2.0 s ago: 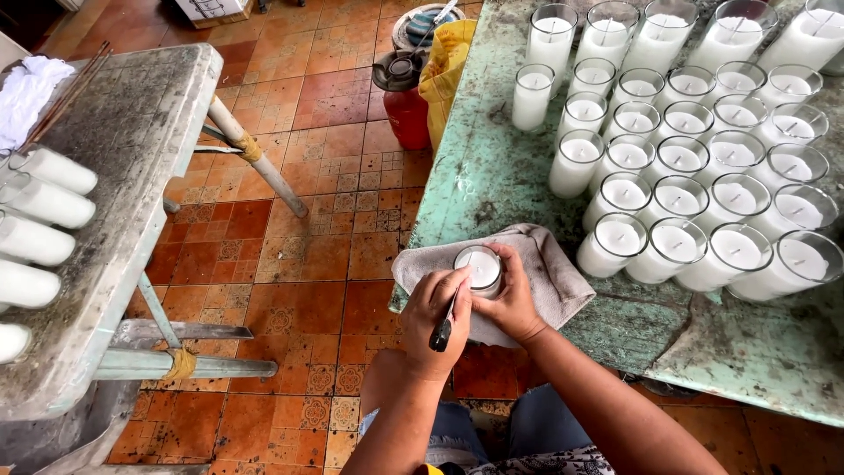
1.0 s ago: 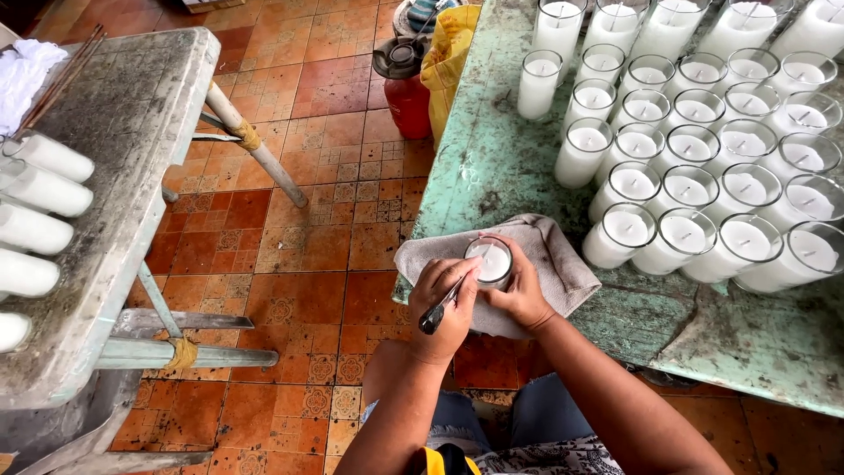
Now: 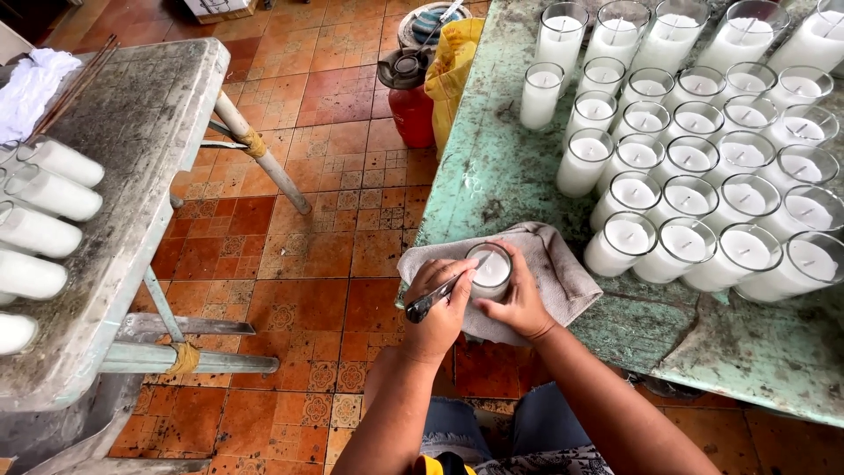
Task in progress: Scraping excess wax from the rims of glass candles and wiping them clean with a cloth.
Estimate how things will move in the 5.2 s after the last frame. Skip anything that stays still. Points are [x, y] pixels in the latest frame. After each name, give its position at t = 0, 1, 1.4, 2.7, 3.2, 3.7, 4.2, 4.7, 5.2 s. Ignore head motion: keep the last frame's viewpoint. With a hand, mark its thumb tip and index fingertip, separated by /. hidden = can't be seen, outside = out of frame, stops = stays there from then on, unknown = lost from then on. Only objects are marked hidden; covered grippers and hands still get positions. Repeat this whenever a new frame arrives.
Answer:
white candle in glass: [489, 269] [489, 271] [489, 266] [451, 208] [494, 261] [483, 266] stops
black-handled knife: [439, 293] [382, 264] [316, 279] [368, 331] [354, 295] [399, 280] [463, 263] [459, 268] [418, 256]
left hand: [473, 267]/[474, 263] [397, 251]/[404, 244] [328, 271]/[329, 268] [375, 316]/[377, 308] [357, 279]/[365, 267] [431, 263]/[435, 249] [478, 255]/[478, 249] [480, 257]/[481, 250] [449, 242]/[453, 234]
right hand: [470, 304]/[489, 242] [477, 302]/[491, 236] [466, 296]/[489, 238] [457, 183]/[453, 184] [465, 286]/[493, 236] [467, 293]/[495, 244] [462, 295]/[496, 244] [460, 294]/[490, 243] [460, 293]/[488, 243]

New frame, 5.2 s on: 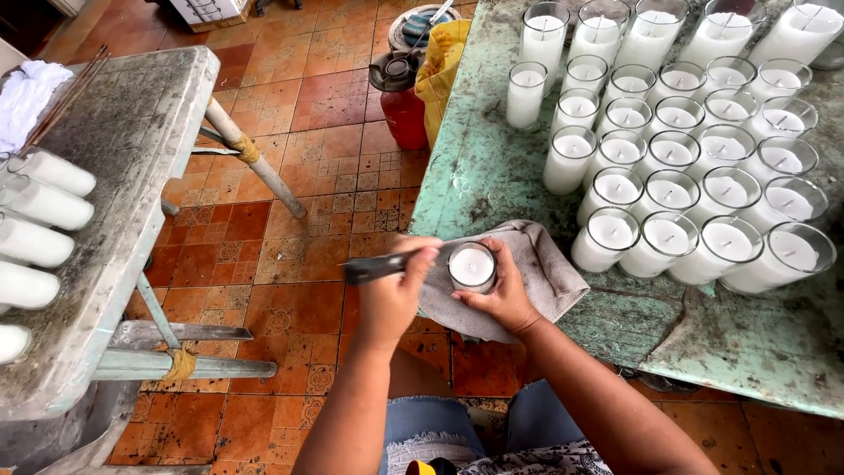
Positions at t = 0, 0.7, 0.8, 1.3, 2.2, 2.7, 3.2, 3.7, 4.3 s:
white candle in glass: [472, 268] [475, 269] [475, 269] [473, 269] [478, 271] [475, 270] [578, 458] [588, 427] [550, 415]
black-handled knife: [398, 263] [414, 283] [430, 280] [349, 259] [438, 272] [315, 262] [641, 357] [644, 346] [644, 346]
grayish-white cloth: [526, 274] [526, 274] [526, 274] [526, 274] [526, 274] [526, 274] [526, 274] [526, 274] [401, 324]
left hand: [433, 247]/[438, 239] [451, 264]/[456, 256] [459, 262]/[463, 256] [375, 245]/[383, 235] [470, 259]/[471, 252] [328, 240]/[346, 234] [610, 364]/[639, 344] [394, 324]/[412, 350] [366, 292]/[393, 286]
right hand: [451, 296]/[477, 246] [452, 297]/[476, 246] [452, 299]/[475, 246] [454, 302]/[477, 235] [463, 299]/[479, 238] [452, 298]/[470, 246] outside/[535, 454] [621, 435]/[557, 398] [572, 415]/[518, 386]

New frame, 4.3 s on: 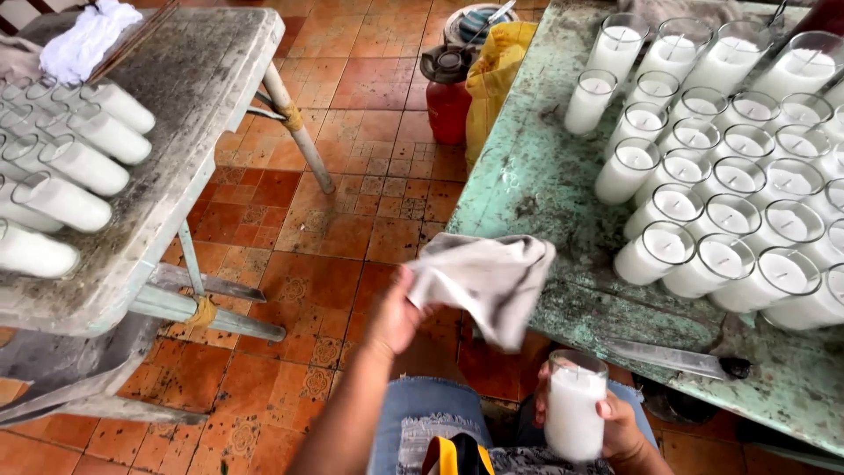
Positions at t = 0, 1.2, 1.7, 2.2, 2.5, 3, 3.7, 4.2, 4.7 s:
white candle in glass: [575, 406] [488, 337] [493, 361] [507, 391] [515, 406] [494, 346] [505, 343] [513, 378] [506, 358]
grayish-white cloth: [485, 280] [311, 250] [411, 317] [467, 352] [468, 365] [436, 357] [407, 286] [477, 366] [476, 347]
left hand: [403, 265]/[428, 265] [294, 234]/[309, 221] [402, 307]/[417, 298] [488, 355]/[500, 323] [502, 358]/[476, 342] [471, 303]/[459, 303] [405, 254]/[418, 260] [494, 327]/[489, 318] [474, 328]/[483, 312]
right hand: [600, 408]/[543, 376] [501, 356]/[470, 298] [504, 389]/[455, 336] [527, 389]/[458, 370] [535, 403]/[463, 408] [493, 386]/[479, 327] [496, 385]/[498, 320] [522, 397]/[492, 352] [518, 318]/[483, 354]

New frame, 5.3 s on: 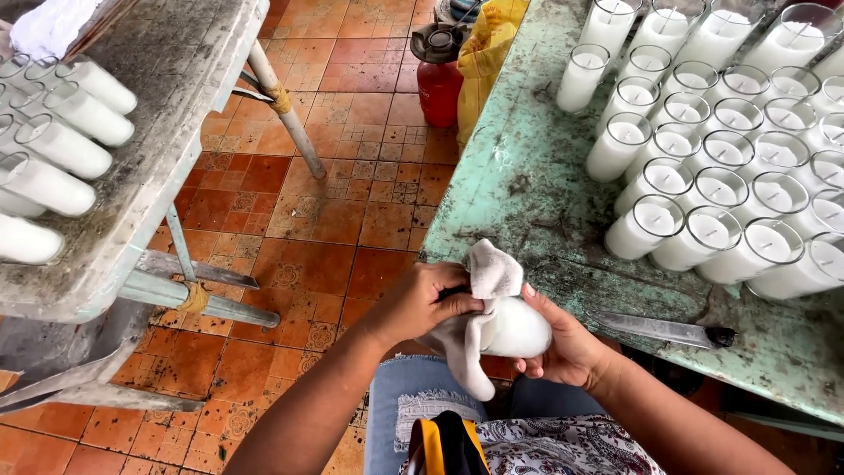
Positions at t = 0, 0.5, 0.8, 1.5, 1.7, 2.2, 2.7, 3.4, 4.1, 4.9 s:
white candle in glass: [512, 327] [509, 341] [514, 322] [523, 315] [517, 301] [525, 313] [521, 310] [536, 310] [512, 304] [533, 314]
grayish-white cloth: [479, 310] [485, 316] [472, 306] [480, 301] [461, 303] [461, 302] [473, 349] [478, 351] [452, 332] [416, 318]
left hand: [481, 305]/[479, 296] [485, 322]/[472, 300] [475, 289]/[464, 293] [477, 290]/[468, 290] [457, 277]/[451, 289] [475, 293]/[451, 298] [485, 283]/[482, 301] [479, 282]/[477, 271] [468, 274]/[463, 279] [408, 290]/[427, 283]
right hand: [528, 288]/[491, 319] [520, 300]/[496, 335] [530, 301]/[510, 297] [539, 278]/[510, 301] [539, 303]/[529, 267] [569, 262]/[511, 319] [523, 363]/[533, 281] [543, 373]/[550, 297] [518, 348]/[524, 278] [491, 343]/[521, 272]

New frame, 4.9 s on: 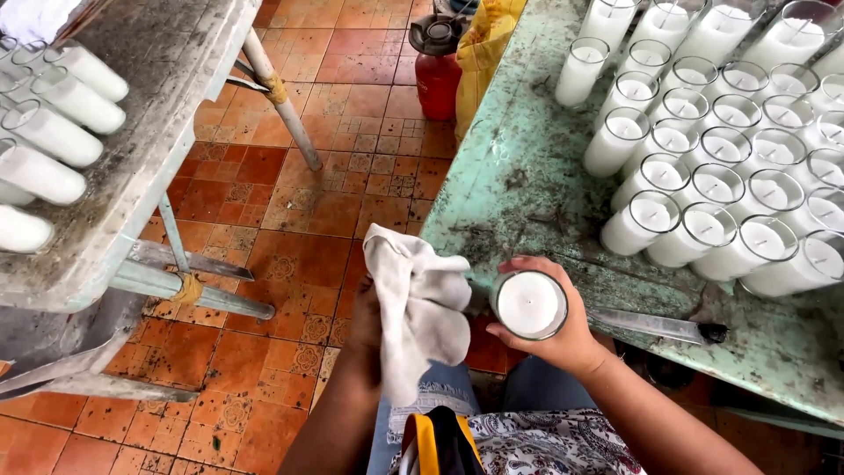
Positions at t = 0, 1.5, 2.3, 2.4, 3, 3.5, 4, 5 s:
white candle in glass: [529, 303] [501, 364] [500, 341] [498, 339] [482, 320] [473, 307] [476, 308] [480, 312]
grayish-white cloth: [413, 306] [459, 257] [473, 278] [476, 279] [468, 261] [450, 244] [452, 241] [465, 251]
left hand: [404, 278]/[423, 271] [509, 301]/[511, 291] [473, 279]/[481, 298] [483, 279]/[489, 292] [477, 249]/[472, 265] [464, 238]/[461, 251] [466, 233]/[464, 242] [477, 236]/[480, 246]
right hand: [487, 331]/[518, 262] [540, 424]/[457, 368] [505, 359]/[465, 324] [495, 354]/[462, 321] [486, 350]/[452, 309] [480, 344]/[455, 274] [485, 334]/[445, 295] [486, 333]/[447, 314]

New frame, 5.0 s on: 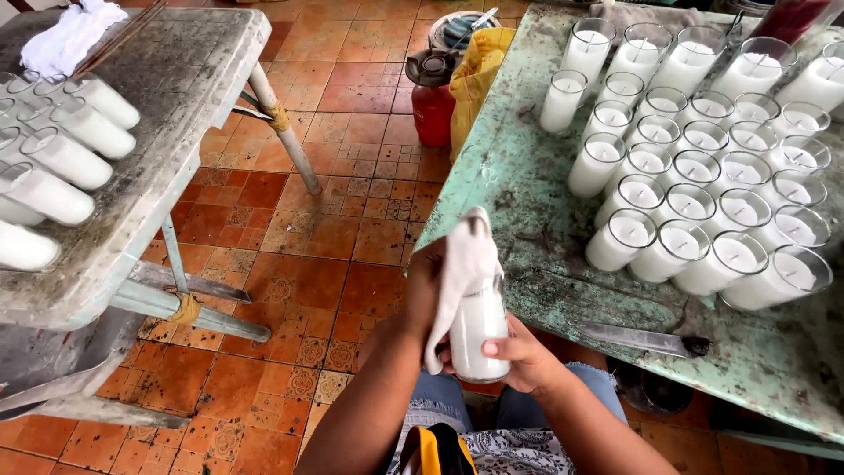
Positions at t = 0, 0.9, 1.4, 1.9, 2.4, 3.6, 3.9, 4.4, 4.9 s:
white candle in glass: [477, 330] [522, 302] [531, 312] [522, 355] [512, 389] [539, 310] [527, 306] [534, 303] [506, 334]
grayish-white cloth: [463, 270] [416, 282] [435, 287] [455, 286] [520, 342] [450, 316] [481, 319] [454, 320] [477, 296]
left hand: [474, 256]/[477, 266] [436, 248]/[450, 257] [449, 260]/[460, 266] [463, 264]/[471, 268] [522, 347]/[529, 332] [434, 273]/[444, 275] [475, 326]/[496, 310] [425, 279]/[438, 267] [464, 296]/[491, 304]
right hand: [484, 351]/[446, 333] [477, 318]/[529, 272] [484, 335]/[536, 284] [523, 405]/[485, 320] [548, 426]/[474, 383] [492, 318]/[545, 271] [502, 316]/[538, 269] [505, 318]/[546, 266] [478, 361]/[513, 299]

